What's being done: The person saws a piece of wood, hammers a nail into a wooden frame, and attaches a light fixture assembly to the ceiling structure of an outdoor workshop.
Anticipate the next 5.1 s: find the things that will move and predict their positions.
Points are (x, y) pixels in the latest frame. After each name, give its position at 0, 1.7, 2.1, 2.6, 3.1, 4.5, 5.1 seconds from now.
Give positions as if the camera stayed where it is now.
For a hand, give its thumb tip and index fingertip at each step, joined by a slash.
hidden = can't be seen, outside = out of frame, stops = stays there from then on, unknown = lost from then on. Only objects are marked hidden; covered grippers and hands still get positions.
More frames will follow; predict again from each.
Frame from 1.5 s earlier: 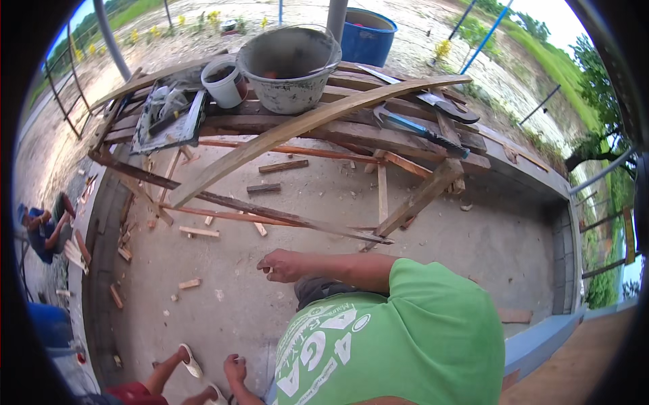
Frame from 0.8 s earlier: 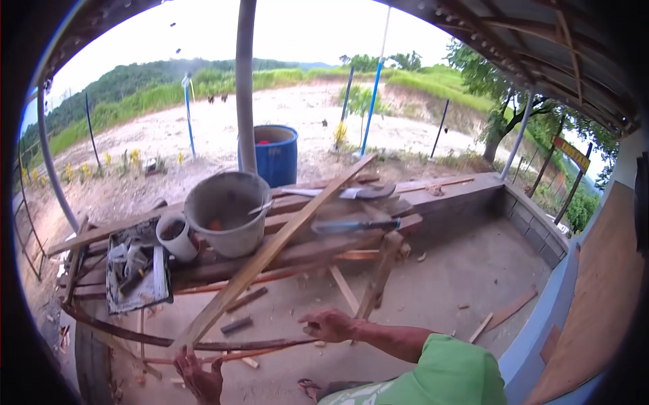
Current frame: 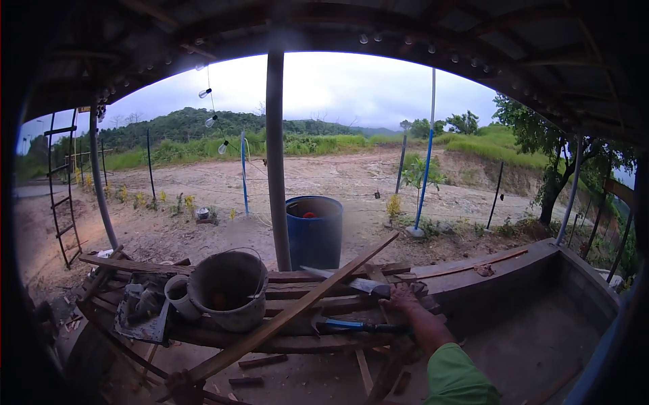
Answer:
hand saw with black handle: (355, 282) hidden hidden hidden (48, 297) (112, 227) (108, 226)
long light wooden plank: (134, 265) (134, 265) (134, 265) (134, 265) (134, 265) (120, 281) (101, 281)

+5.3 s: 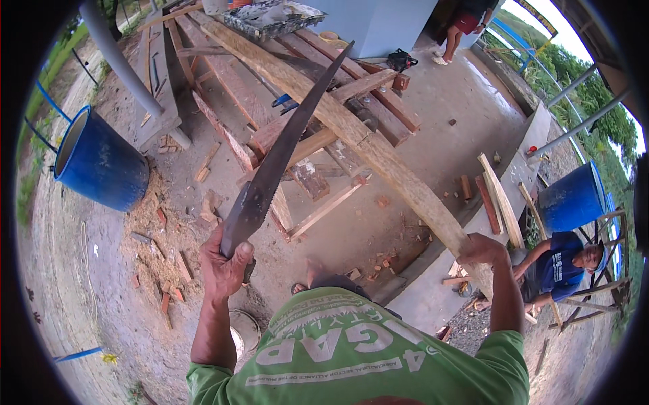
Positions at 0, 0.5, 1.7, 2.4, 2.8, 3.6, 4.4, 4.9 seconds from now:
hand saw with black handle: (279, 154) (326, 152) (313, 179) (310, 183) (304, 199) (245, 252) (319, 199) (349, 182)
long light wooden plank: (355, 134) (350, 131) (340, 144) (351, 138) (347, 146) (330, 133) (333, 120) (334, 125)
left hand: (251, 244)/(243, 218) (279, 214)/(277, 195) (257, 244)/(258, 215) (261, 241)/(261, 214) (258, 246)/(259, 217) (219, 290)/(218, 250) (279, 242)/(281, 203) (318, 210)/(325, 180)
right hand: (456, 264)/(456, 242) (372, 180)/(390, 159) (355, 196)/(377, 172) (374, 187)/(392, 168) (362, 193)/(383, 176) (362, 199)/(381, 176) (375, 185)/(387, 171) (365, 187)/(372, 176)

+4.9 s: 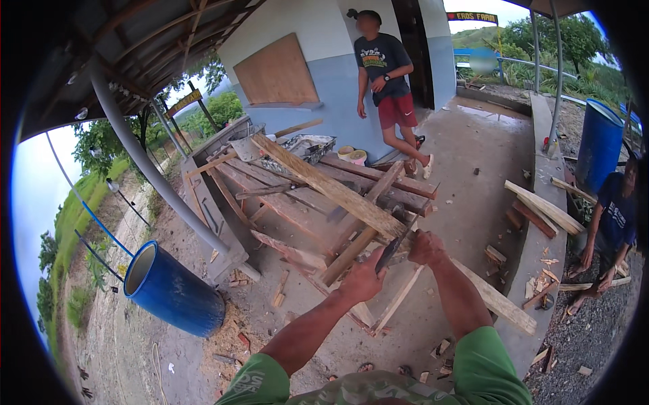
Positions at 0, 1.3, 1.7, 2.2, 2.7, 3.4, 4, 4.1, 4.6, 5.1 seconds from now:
hand saw with black handle: (396, 246) (387, 261) (373, 285) (374, 284) (373, 283) (402, 230) (391, 258) (373, 281) (370, 287) (369, 288)
long light wooden plank: (375, 218) (389, 226) (392, 227) (393, 227) (394, 226) (380, 217) (393, 225) (394, 223) (395, 225) (390, 229)
left hand: (381, 274)/(379, 251) (368, 296)/(366, 272) (343, 332)/(342, 308) (347, 333)/(345, 308) (344, 333)/(342, 307) (382, 268)/(378, 246) (362, 298)/(360, 275) (338, 332)/(337, 307) (338, 336)/(335, 312) (337, 338)/(337, 314)

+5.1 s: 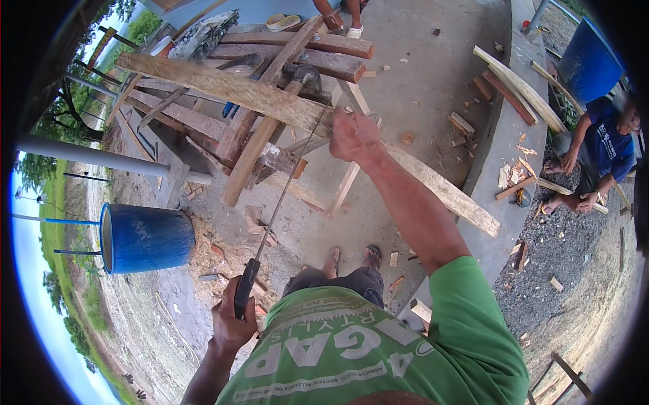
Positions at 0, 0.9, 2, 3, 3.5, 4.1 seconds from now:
hand saw with black handle: (276, 210) (279, 208) (285, 180) (290, 180) (297, 164) (308, 138)
long light wooden plank: (299, 111) (302, 114) (295, 114) (256, 105) (266, 102) (261, 96)
left hand: (252, 286)/(240, 259) (255, 283)/(243, 257) (265, 240)/(256, 214) (282, 228)/(272, 200) (283, 220)/(271, 191) (293, 191)/(282, 162)
right hand: (343, 137)/(344, 121) (344, 139)/(346, 124) (338, 139)/(341, 123) (338, 144)/(340, 128) (337, 146)/(339, 124) (334, 147)/(338, 125)

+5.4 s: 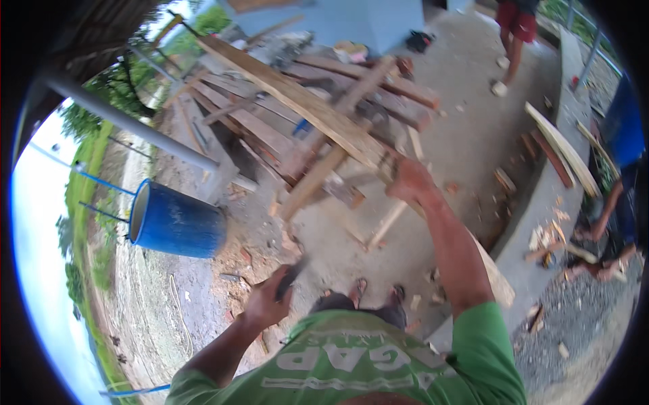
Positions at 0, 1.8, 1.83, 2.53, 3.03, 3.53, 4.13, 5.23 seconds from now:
hand saw with black handle: (302, 263) (341, 232) (334, 238) (368, 188) (369, 197) (374, 185) (370, 199) (372, 200)
long light wooden plank: (345, 134) (371, 143) (371, 144) (355, 144) (367, 141) (360, 142) (365, 145) (364, 130)
left hand: (304, 279)/(304, 254) (311, 272)/(311, 247) (296, 291)/(296, 267) (342, 229)/(341, 203) (343, 239)/(340, 213) (349, 223)/(349, 199) (346, 235)/(347, 210) (341, 250)/(340, 221)
right hand: (399, 190)/(403, 173) (409, 194)/(412, 186) (410, 194)/(414, 186) (401, 189)/(405, 179) (411, 182)/(414, 172) (404, 185)/(408, 173) (405, 190)/(410, 174) (416, 181)/(423, 165)

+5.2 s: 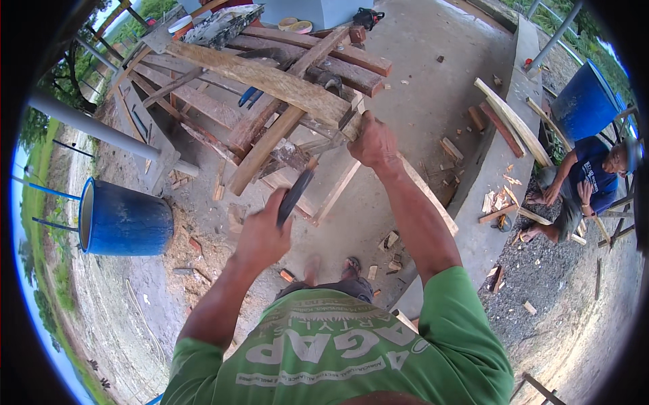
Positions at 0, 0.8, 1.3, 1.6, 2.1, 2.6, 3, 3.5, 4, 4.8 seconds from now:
hand saw with black handle: (316, 162) (322, 165) (333, 139) (323, 190) (270, 76) (224, 13) (211, 26) (295, 8) (463, 132) (262, 14)
long light wooden plank: (299, 93) (256, 89) stops
short sawn piece of plank: hidden (368, 124) (371, 192) (393, 202) (416, 215) (417, 260) (392, 210) (304, 135) (349, 254) (395, 290)
left hand: (289, 221)/(284, 189) (284, 236)/(283, 196) (298, 203)/(294, 167) (287, 256)/(282, 222) (231, 192)/(215, 135) (241, 37)/(234, 22) (230, 34)/(231, 34) (270, 46)/(280, 21) (381, 96)/(425, 98) (230, 69)/(235, 32)
right hand: (359, 140)/(365, 123) (357, 135)/(368, 118) (343, 158)/(351, 139) (371, 143)/(380, 126) (399, 174)/(411, 156) (421, 224)/(435, 210) (384, 194)/(405, 182) (286, 155)/(303, 103) (325, 258)/(361, 245) (389, 283)/(412, 269)

